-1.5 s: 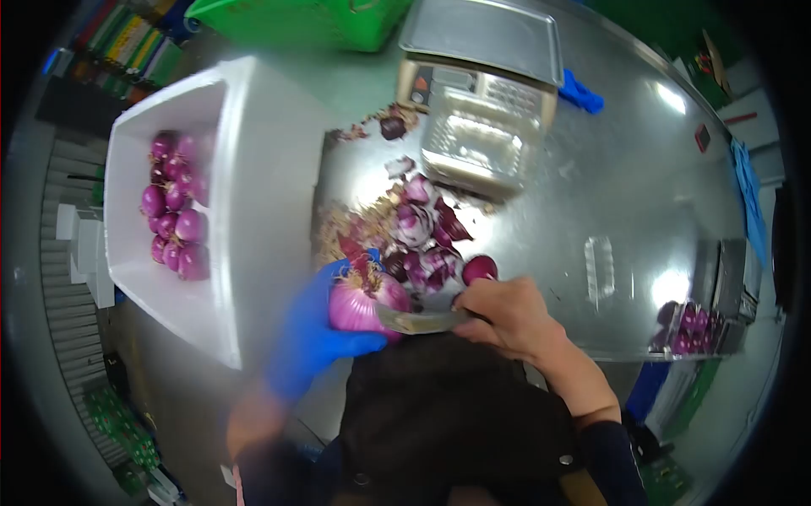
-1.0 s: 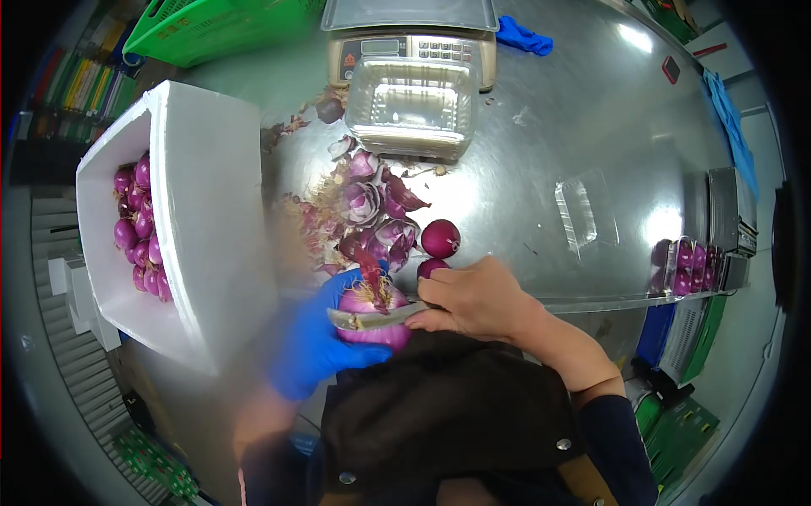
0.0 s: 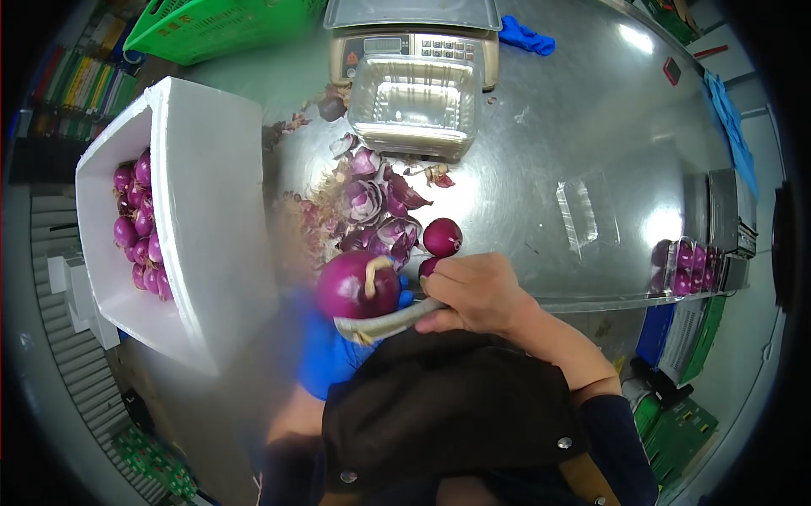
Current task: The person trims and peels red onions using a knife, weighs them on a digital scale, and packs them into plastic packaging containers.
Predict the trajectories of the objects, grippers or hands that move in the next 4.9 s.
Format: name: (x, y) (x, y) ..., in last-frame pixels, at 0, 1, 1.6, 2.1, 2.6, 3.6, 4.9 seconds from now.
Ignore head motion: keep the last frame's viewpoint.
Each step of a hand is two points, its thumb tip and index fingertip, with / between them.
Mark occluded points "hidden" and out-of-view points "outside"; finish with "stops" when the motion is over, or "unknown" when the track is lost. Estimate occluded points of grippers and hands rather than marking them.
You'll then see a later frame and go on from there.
curved knife: (399, 320) (443, 246) (469, 290) (608, 217) (577, 218) (354, 254) (394, 290)
red onion: (357, 287) (388, 277) (463, 290) (599, 231) (598, 233) stops
dark red onion: hidden hidden hidden hidden hidden (146, 222) (322, 315)
left hand: (298, 279)/(365, 265) (357, 265)/(386, 249) (455, 247)/(457, 233) (387, 253)/(385, 217) (154, 299)/(137, 269) (161, 237)/(139, 202) (318, 357)/(342, 266)
right hand: (411, 329)/(447, 297) (432, 284)/(437, 229) (474, 327)/(473, 261) (593, 244)/(617, 220) (564, 217)/(571, 210) (353, 274)/(362, 262) (402, 291)/(434, 277)

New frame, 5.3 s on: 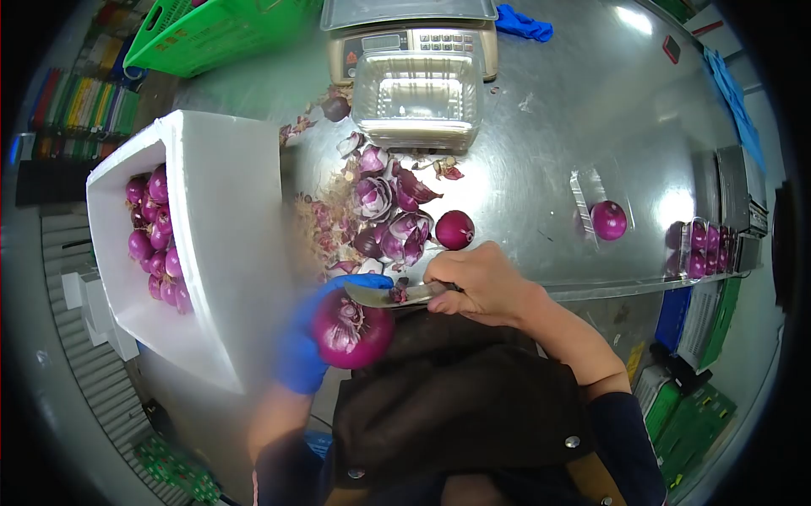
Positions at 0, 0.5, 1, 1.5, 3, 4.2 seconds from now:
curved knife: (403, 296) (170, 310) (189, 264) (173, 120) (370, 323) (398, 253)
dark red onion: (352, 328) (312, 289) (292, 262) (251, 240) (355, 312) (378, 267)
white foam box: (188, 243) (185, 271) (177, 246) (188, 183) (198, 175) (198, 175)
left hand: (322, 324)/(365, 281) (299, 293)/(302, 245) (295, 269)/(302, 233) (247, 262)/(267, 207) (350, 327)/(388, 271) (412, 303)/(356, 219)
right hand: (421, 320)/(436, 283) (201, 302)/(160, 269) (208, 248)/(190, 217) (203, 108)/(195, 89) (399, 328)/(428, 292) (419, 274)/(413, 230)

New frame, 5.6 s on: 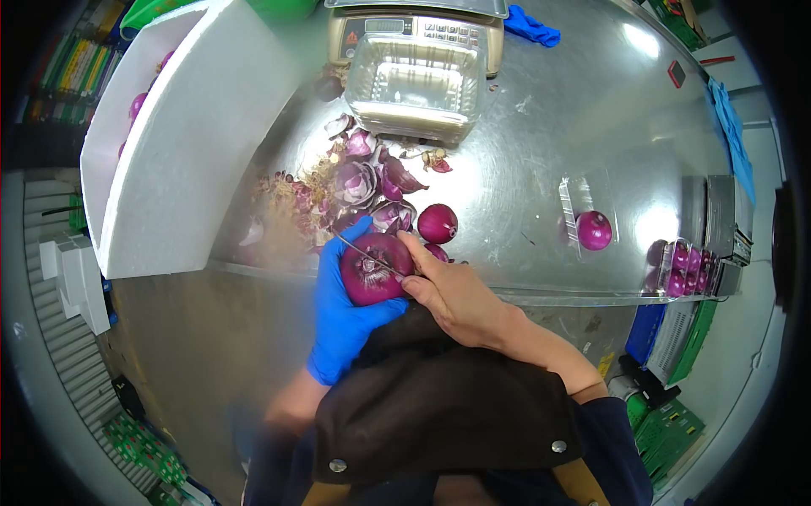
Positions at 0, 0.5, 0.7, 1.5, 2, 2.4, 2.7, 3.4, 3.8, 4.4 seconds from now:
curved knife: (375, 259) (373, 259) (401, 250) (403, 281) (386, 270) (388, 274) (390, 248) (380, 266) (381, 253) (383, 234)
dark red onion: (376, 268) (377, 269) (384, 282) (336, 274) (337, 268) (336, 265) (338, 267) (332, 261) (334, 258) (347, 255)
left hand: (411, 301)/(363, 225) (407, 301)/(363, 227) (407, 316)/(368, 238) (351, 315)/(330, 230) (351, 305)/(335, 226) (356, 302)/(326, 224) (368, 296)/(324, 229) (367, 287)/(315, 226) (365, 285)/(313, 225) (358, 288)/(335, 217)
right hand: (403, 283)/(408, 237) (398, 279)/(410, 242) (402, 262)/(403, 245) (422, 291)/(446, 269) (402, 285)/(413, 270) (408, 282)/(423, 268) (408, 267)/(429, 265) (400, 281)/(429, 280) (401, 254)/(418, 289) (395, 259)/(411, 233)

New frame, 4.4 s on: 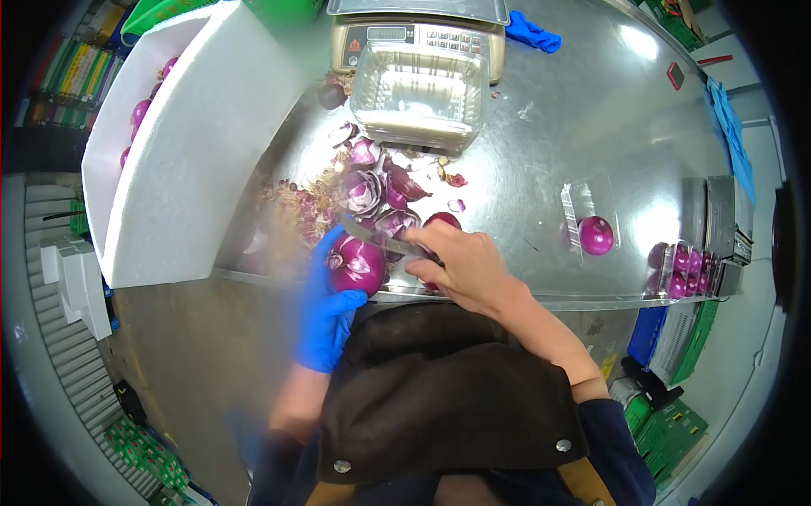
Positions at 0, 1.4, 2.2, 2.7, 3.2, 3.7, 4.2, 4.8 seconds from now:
curved knife: (390, 244) (380, 272) (391, 267) (402, 271) (426, 243) (386, 270) (400, 245) (381, 265)
dark red onion: (355, 266) (329, 256) (343, 261) (359, 271) (367, 287) (337, 264) (345, 271) (356, 276)
left hand: (366, 298)/(342, 227) (358, 279)/(302, 226) (372, 293)/(332, 228) (378, 311)/(357, 239) (379, 332)/(374, 255) (349, 287)/(328, 227) (357, 294)/(330, 236) (330, 271)/(351, 248)
right hand: (403, 269)/(417, 243) (396, 289)/(428, 280) (412, 278)/(443, 271) (418, 281)/(453, 264) (438, 235)/(450, 265) (405, 288)/(433, 279) (419, 251)/(432, 288) (372, 286)/(378, 251)

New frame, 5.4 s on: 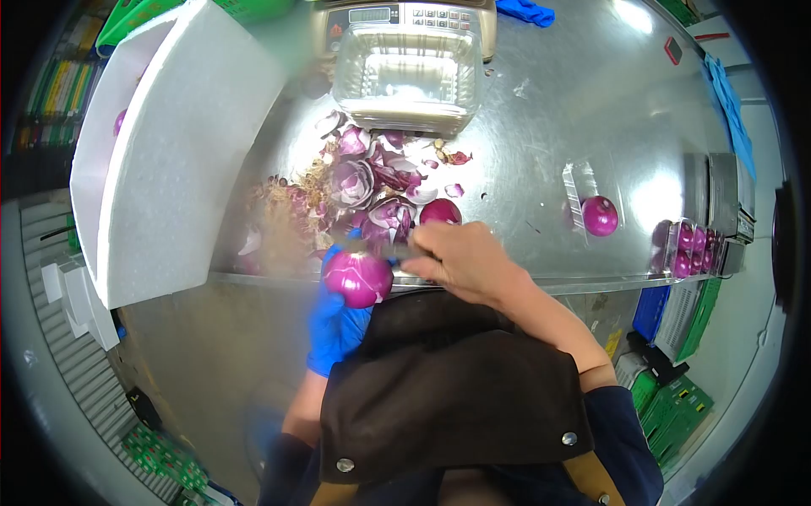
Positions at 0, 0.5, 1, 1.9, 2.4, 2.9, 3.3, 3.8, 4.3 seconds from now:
curved knife: (383, 250) (379, 277) (395, 269) (399, 273) (396, 270) (402, 282) (417, 236) (395, 277) (397, 271)
dark red onion: (359, 278) (371, 290) (345, 272) (345, 272) (346, 272) (351, 275) (366, 283) (356, 273) (360, 273)
left hand: (344, 295)/(353, 240) (364, 311)/(365, 253) (358, 290)/(335, 239) (337, 279)/(337, 242) (357, 290)/(333, 240) (368, 291)/(341, 242) (392, 307)/(356, 246) (388, 294)/(341, 234) (386, 295)/(337, 230)
right hand: (400, 273)/(427, 254) (402, 288)/(432, 271) (411, 286)/(442, 265) (418, 287)/(450, 273) (411, 281)/(439, 270) (419, 296)/(452, 278) (425, 261)/(440, 264) (413, 295)/(445, 270) (413, 286)/(449, 265)

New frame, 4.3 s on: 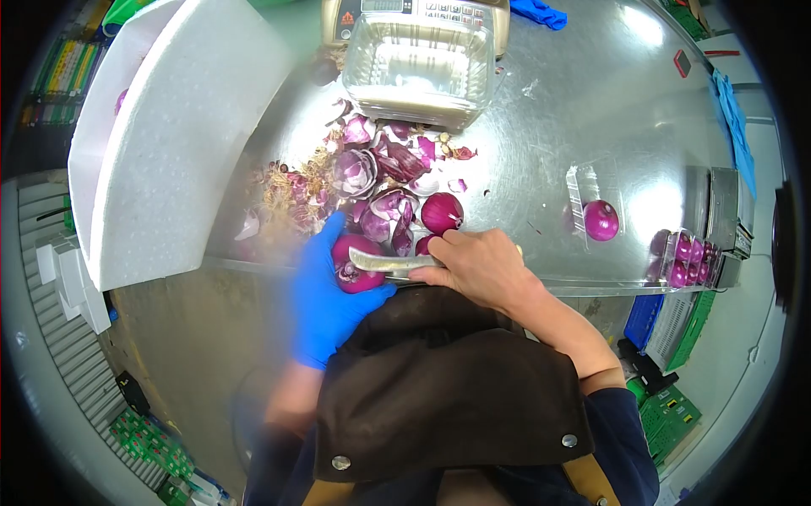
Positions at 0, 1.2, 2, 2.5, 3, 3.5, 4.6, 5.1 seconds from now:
curved knife: (398, 263) (386, 247) (408, 194) (405, 277) (402, 270) (403, 260) (393, 262) (388, 250)
dark red onion: (360, 263) (370, 268) (340, 261) (349, 257) (360, 260) (361, 256) (343, 253) (352, 255)
left hand: (385, 288)/(338, 218) (400, 288)/(353, 219) (356, 298)/(326, 208) (383, 280)/(340, 215) (389, 288)/(349, 220) (385, 282)/(345, 212) (366, 280)/(332, 220) (376, 285)/(338, 221)
right hand: (414, 279)/(451, 260) (388, 271)/(392, 240) (416, 220)/(431, 201) (423, 291)/(459, 268) (419, 282)/(457, 264) (414, 273)/(450, 266) (411, 274)/(444, 269) (400, 270)/(431, 264)

